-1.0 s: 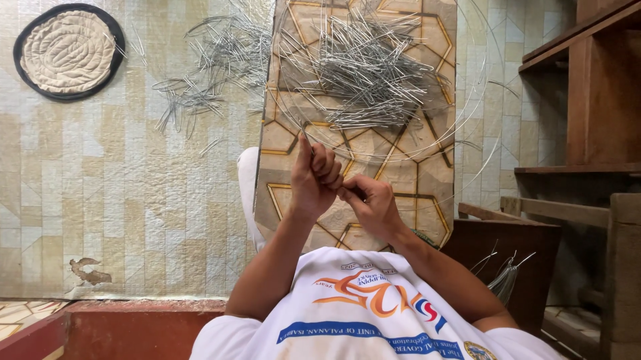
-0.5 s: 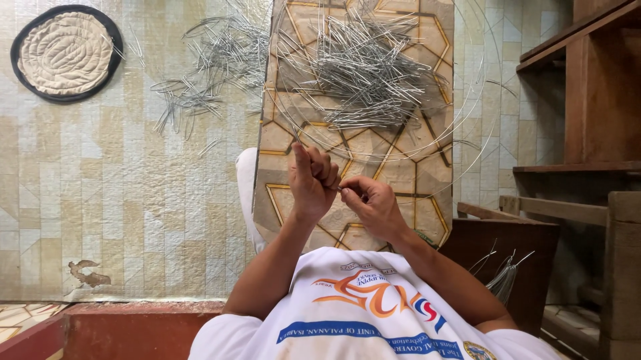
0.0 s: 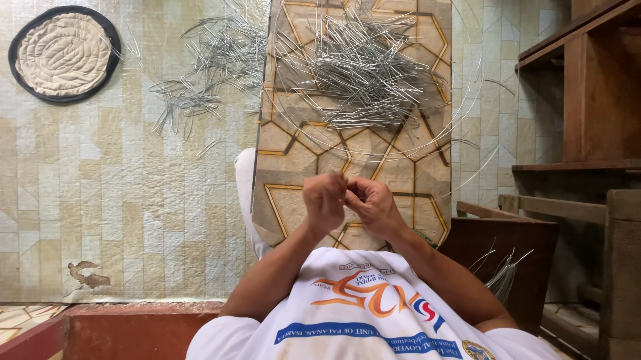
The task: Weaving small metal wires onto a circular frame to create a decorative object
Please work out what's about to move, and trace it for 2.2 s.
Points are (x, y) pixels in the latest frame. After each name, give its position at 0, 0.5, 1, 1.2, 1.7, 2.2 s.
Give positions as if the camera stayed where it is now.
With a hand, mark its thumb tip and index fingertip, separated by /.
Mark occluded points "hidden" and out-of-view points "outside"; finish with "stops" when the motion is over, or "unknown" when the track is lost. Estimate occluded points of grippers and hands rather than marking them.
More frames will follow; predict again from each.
small bent metal wire: (346, 187) (341, 196) (342, 183) (347, 187) (366, 199) (376, 213)
left hand: (331, 180)/(342, 202) (320, 161)/(342, 161) (341, 193)/(337, 180) (346, 192)/(350, 183) (350, 202)/(354, 203) (346, 206)/(355, 207)
right hand: (340, 190)/(335, 194) (341, 196)/(340, 201) (349, 189)/(347, 187) (353, 187)/(348, 186) (364, 168)/(352, 214) (351, 211)/(356, 216)

